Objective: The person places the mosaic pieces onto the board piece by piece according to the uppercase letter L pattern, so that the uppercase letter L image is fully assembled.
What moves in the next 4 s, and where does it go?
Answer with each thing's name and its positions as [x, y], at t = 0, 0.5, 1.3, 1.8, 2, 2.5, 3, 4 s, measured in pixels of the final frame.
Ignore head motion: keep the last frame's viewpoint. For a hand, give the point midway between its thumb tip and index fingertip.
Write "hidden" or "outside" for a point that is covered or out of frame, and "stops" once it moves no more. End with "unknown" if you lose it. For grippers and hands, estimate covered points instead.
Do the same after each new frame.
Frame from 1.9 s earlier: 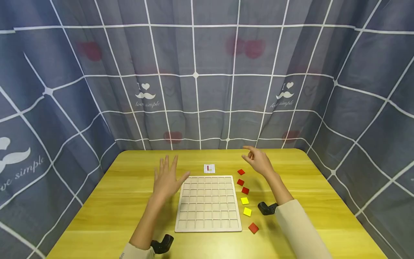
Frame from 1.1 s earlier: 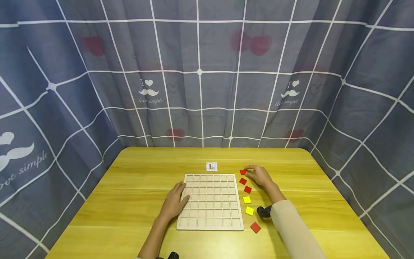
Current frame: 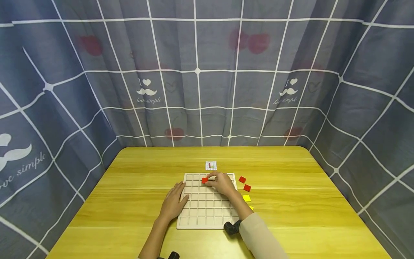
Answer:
red square mosaic tile: [243, 180] [243, 180] [242, 180] [241, 175] [234, 172] [206, 188] [202, 189] [202, 189]
right hand: [204, 182] [203, 183] [242, 179] [241, 178] [234, 175] [206, 189] [201, 190] [248, 189]

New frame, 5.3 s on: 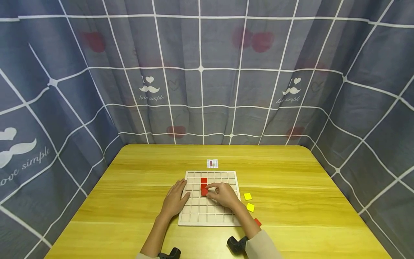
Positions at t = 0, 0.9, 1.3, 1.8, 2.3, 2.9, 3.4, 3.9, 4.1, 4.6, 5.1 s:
red square mosaic tile: [257, 222] [257, 222] [257, 222] [257, 222] [256, 223] [255, 221] [250, 214] [217, 195] [208, 197] [203, 200] [203, 201]
right hand: [204, 194] [217, 191] [243, 188] [260, 206] [258, 223] [256, 222] [251, 215] [217, 198] [208, 199] [202, 202] [215, 195]

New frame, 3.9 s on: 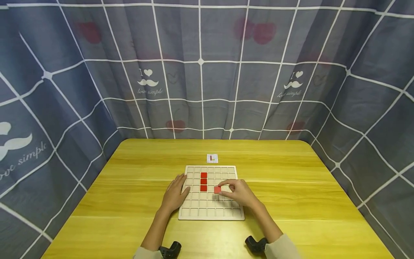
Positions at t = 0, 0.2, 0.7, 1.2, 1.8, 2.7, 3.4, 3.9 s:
red square mosaic tile: [217, 190] [208, 192] [203, 195] stops
yellow square mosaic tile: [248, 191] [248, 191] [248, 191] [248, 191] [247, 191] [228, 185] [211, 195] [211, 195]
right hand: [217, 192] [208, 194] [202, 197] [215, 190] [248, 190] [228, 187] [211, 197] [219, 196]

